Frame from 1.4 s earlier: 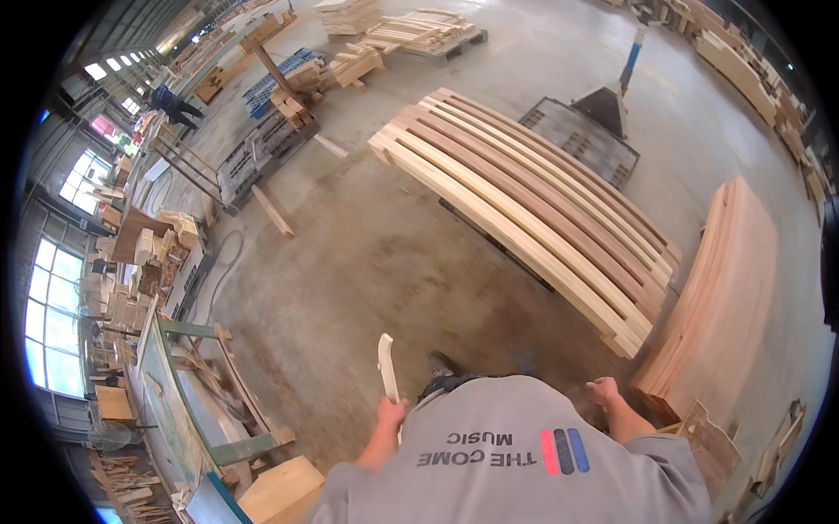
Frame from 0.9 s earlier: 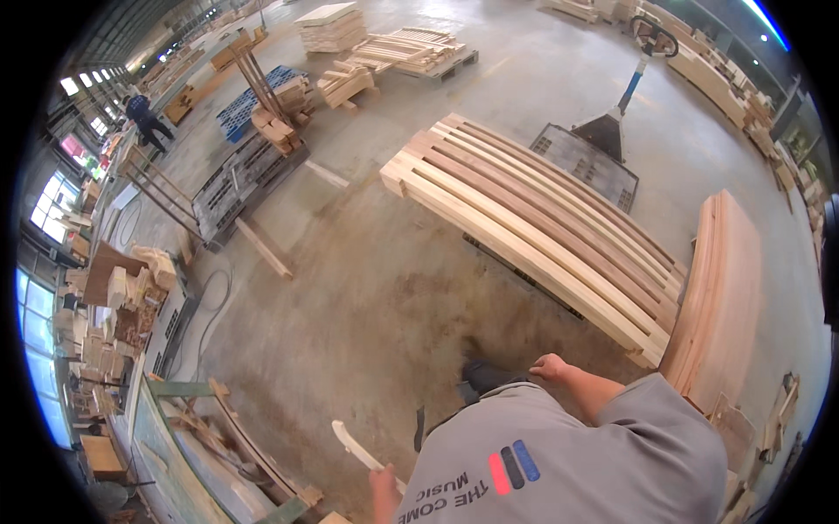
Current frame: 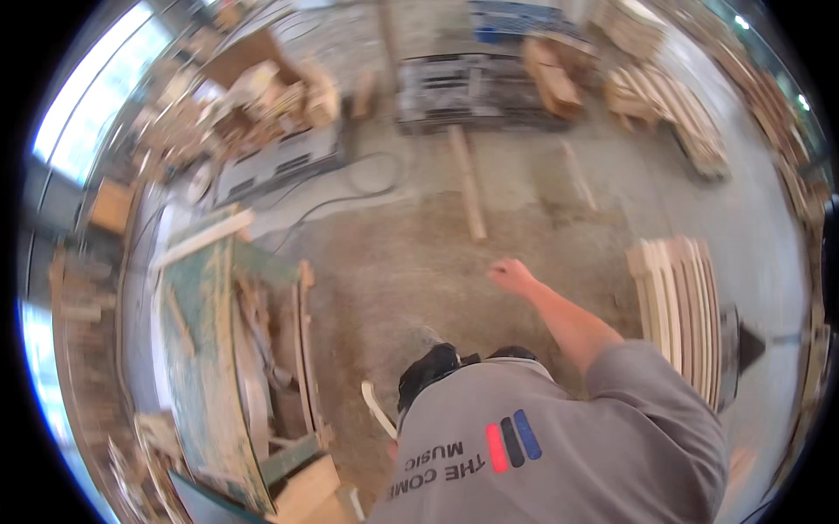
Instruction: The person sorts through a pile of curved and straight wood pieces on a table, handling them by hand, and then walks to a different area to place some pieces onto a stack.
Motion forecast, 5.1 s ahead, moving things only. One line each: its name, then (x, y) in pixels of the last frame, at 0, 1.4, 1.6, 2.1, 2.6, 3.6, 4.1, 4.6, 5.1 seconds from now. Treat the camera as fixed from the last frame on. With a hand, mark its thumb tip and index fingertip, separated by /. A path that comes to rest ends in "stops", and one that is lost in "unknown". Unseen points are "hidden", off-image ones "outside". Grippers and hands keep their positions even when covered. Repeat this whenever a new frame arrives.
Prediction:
small pale curved wood piece: (380, 415) (205, 178) (190, 201) (190, 283) (201, 286) hidden hidden hidden hidden
brown labeled template with angled tip: (180, 321) (180, 321) (180, 321) (180, 321) (180, 321) (160, 346) (128, 359) (119, 394) (111, 409)
left hand: (410, 431)/(402, 437) (218, 181)/(215, 191) (202, 199)/(198, 209) (200, 269)/(202, 281) (192, 297)/(200, 305) (168, 326)/(171, 326) (131, 343)/(133, 345) (122, 377)/(127, 384) (115, 401)/(118, 406)
right hand: (493, 274)/(496, 275) (324, 112)/(330, 112) (300, 113)/(304, 112) (220, 161)/(221, 160) (188, 184)/(190, 184) (146, 270)/(149, 269) (136, 306)/(140, 304) (133, 325)/(135, 322) (137, 343)/(139, 342)

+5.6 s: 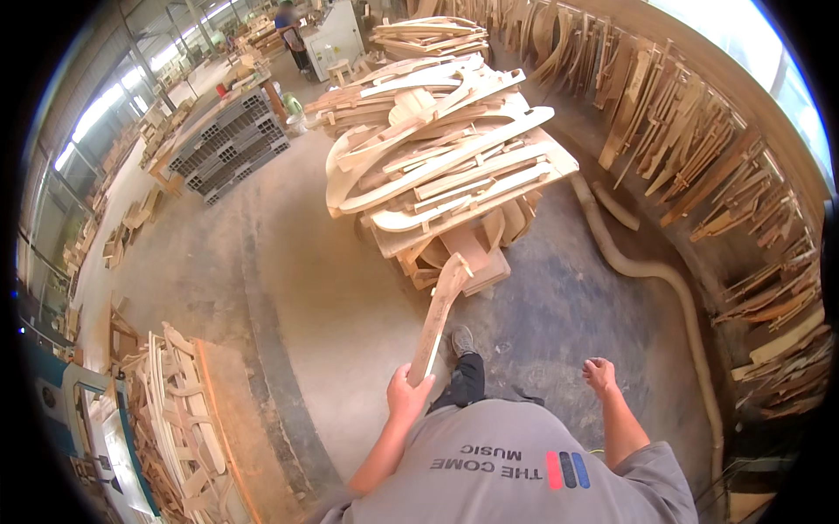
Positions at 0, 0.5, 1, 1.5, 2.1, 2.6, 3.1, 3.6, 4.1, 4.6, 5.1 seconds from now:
brown labeled template with angled tip: (438, 318) (460, 190) (387, 221) (396, 250) (356, 242) (366, 215) (443, 153) (455, 160) (453, 164) (460, 153) (462, 151)
wide pale curved plywood template: (443, 162) (443, 162) (443, 162) (443, 162) (443, 162) (443, 162) (443, 162) (443, 162) (443, 162) (486, 154) (484, 144)
left hand: (431, 377)/(412, 366) (442, 234)/(425, 222) (430, 247)/(415, 254) (452, 262)/(437, 274) (399, 260)/(382, 271) (392, 249)/(371, 248) (424, 183)/(411, 170) (427, 181)/(417, 172) (423, 184)/(413, 178) (443, 185)/(422, 165) (432, 181)/(425, 163)
right hand: (583, 364)/(581, 368) (577, 318)/(576, 324) (486, 147)/(481, 137) (430, 173)/(420, 163) (447, 164)/(442, 159) (492, 150)/(485, 139) (543, 146)/(542, 137) (556, 158)/(557, 167) (562, 159)/(564, 165) (535, 144)/(541, 142) (531, 127)/(528, 132)

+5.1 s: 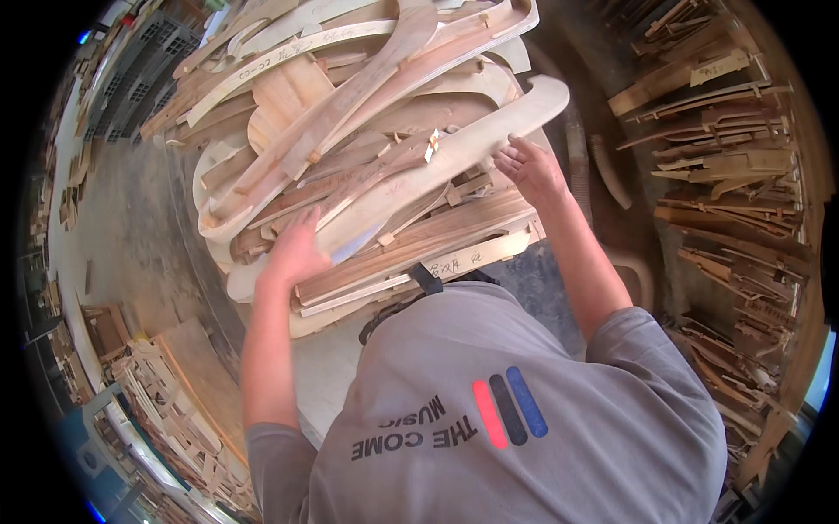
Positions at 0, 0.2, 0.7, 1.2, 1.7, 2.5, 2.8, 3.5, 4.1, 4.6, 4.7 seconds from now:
brown labeled template with angled tip: (378, 170) (372, 169) (363, 173) (364, 172) (368, 169) (369, 169) (370, 170) (381, 183) (378, 203) (371, 208) (367, 217)
wide pale curved plywood template: (413, 179) (408, 165) (402, 166) (399, 162) (401, 162) (397, 167) (394, 169) (403, 202) (397, 212) (394, 219) (393, 227)
left hand: (324, 253)/(315, 205) (312, 239)/(313, 205) (313, 237)/(314, 199) (313, 233)/(318, 198) (311, 233)/(317, 197) (312, 233)/(318, 196) (316, 231)/(320, 194) (356, 262)/(326, 212) (354, 257)/(324, 229) (346, 255)/(318, 226) (342, 256)/(316, 232)
right hand: (513, 138)/(506, 140) (483, 156)/(479, 155) (453, 193)/(453, 169) (444, 189)/(447, 171) (445, 185)/(447, 172) (476, 280)/(484, 285) (476, 276)/(481, 286) (464, 262)/(469, 245) (408, 182)/(420, 163) (412, 190)/(426, 158) (413, 198)/(426, 168)

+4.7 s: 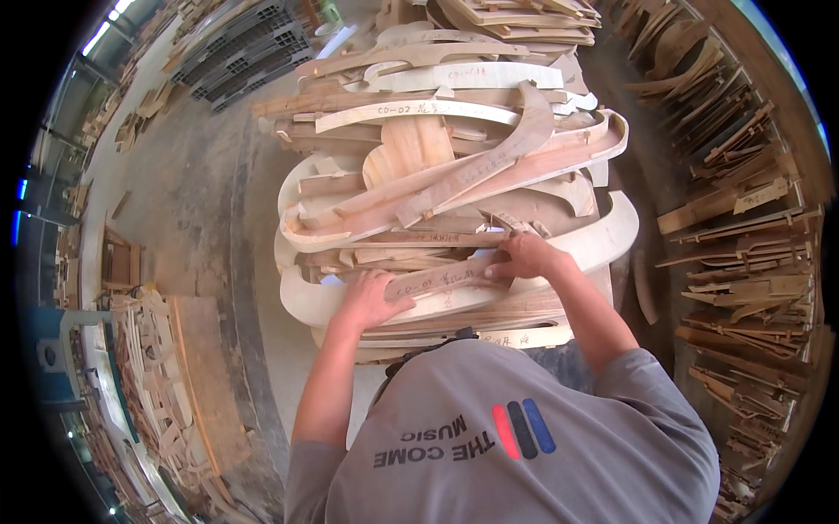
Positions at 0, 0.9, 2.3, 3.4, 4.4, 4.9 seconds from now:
wide pale curved plywood template: (459, 293) (464, 268) (464, 268) hidden hidden hidden
brown hockey-stick shaped template: (485, 165) (462, 170) (502, 96) stops
long pinkish wooden jig with curved ends: (456, 189) (456, 189) (470, 201) (463, 276) (448, 278) (448, 278)
left hand: (410, 305)/(390, 275) (394, 311)/(377, 290) (359, 307)/(328, 294) (377, 324)/(366, 306) stops
right hand: (489, 275)/(503, 250) (501, 186)/(494, 157) (510, 212)/(495, 197) (503, 300)/(491, 281) (479, 301)/(485, 277) (476, 232)/(480, 215)

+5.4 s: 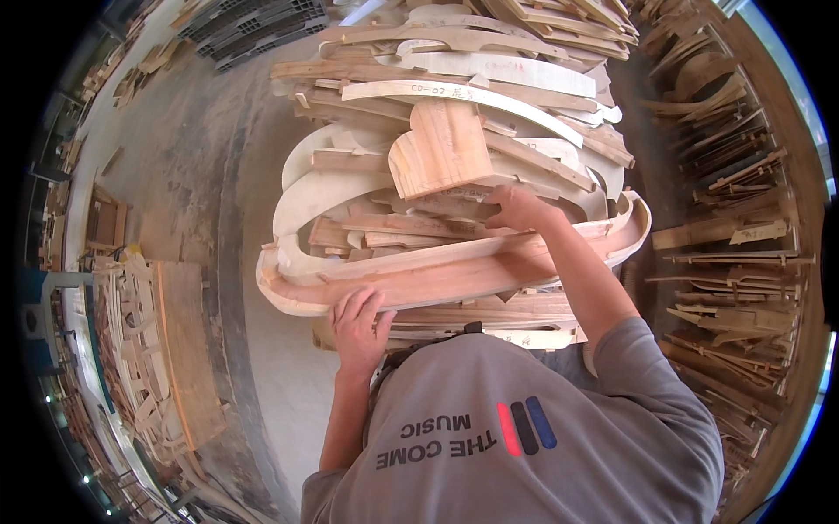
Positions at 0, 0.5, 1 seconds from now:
narrow gray-brown labeled wood strip: (439, 208) (444, 231) (439, 235)
right hand: (489, 228)/(486, 204) (507, 245)/(498, 220) (508, 255)/(497, 227)

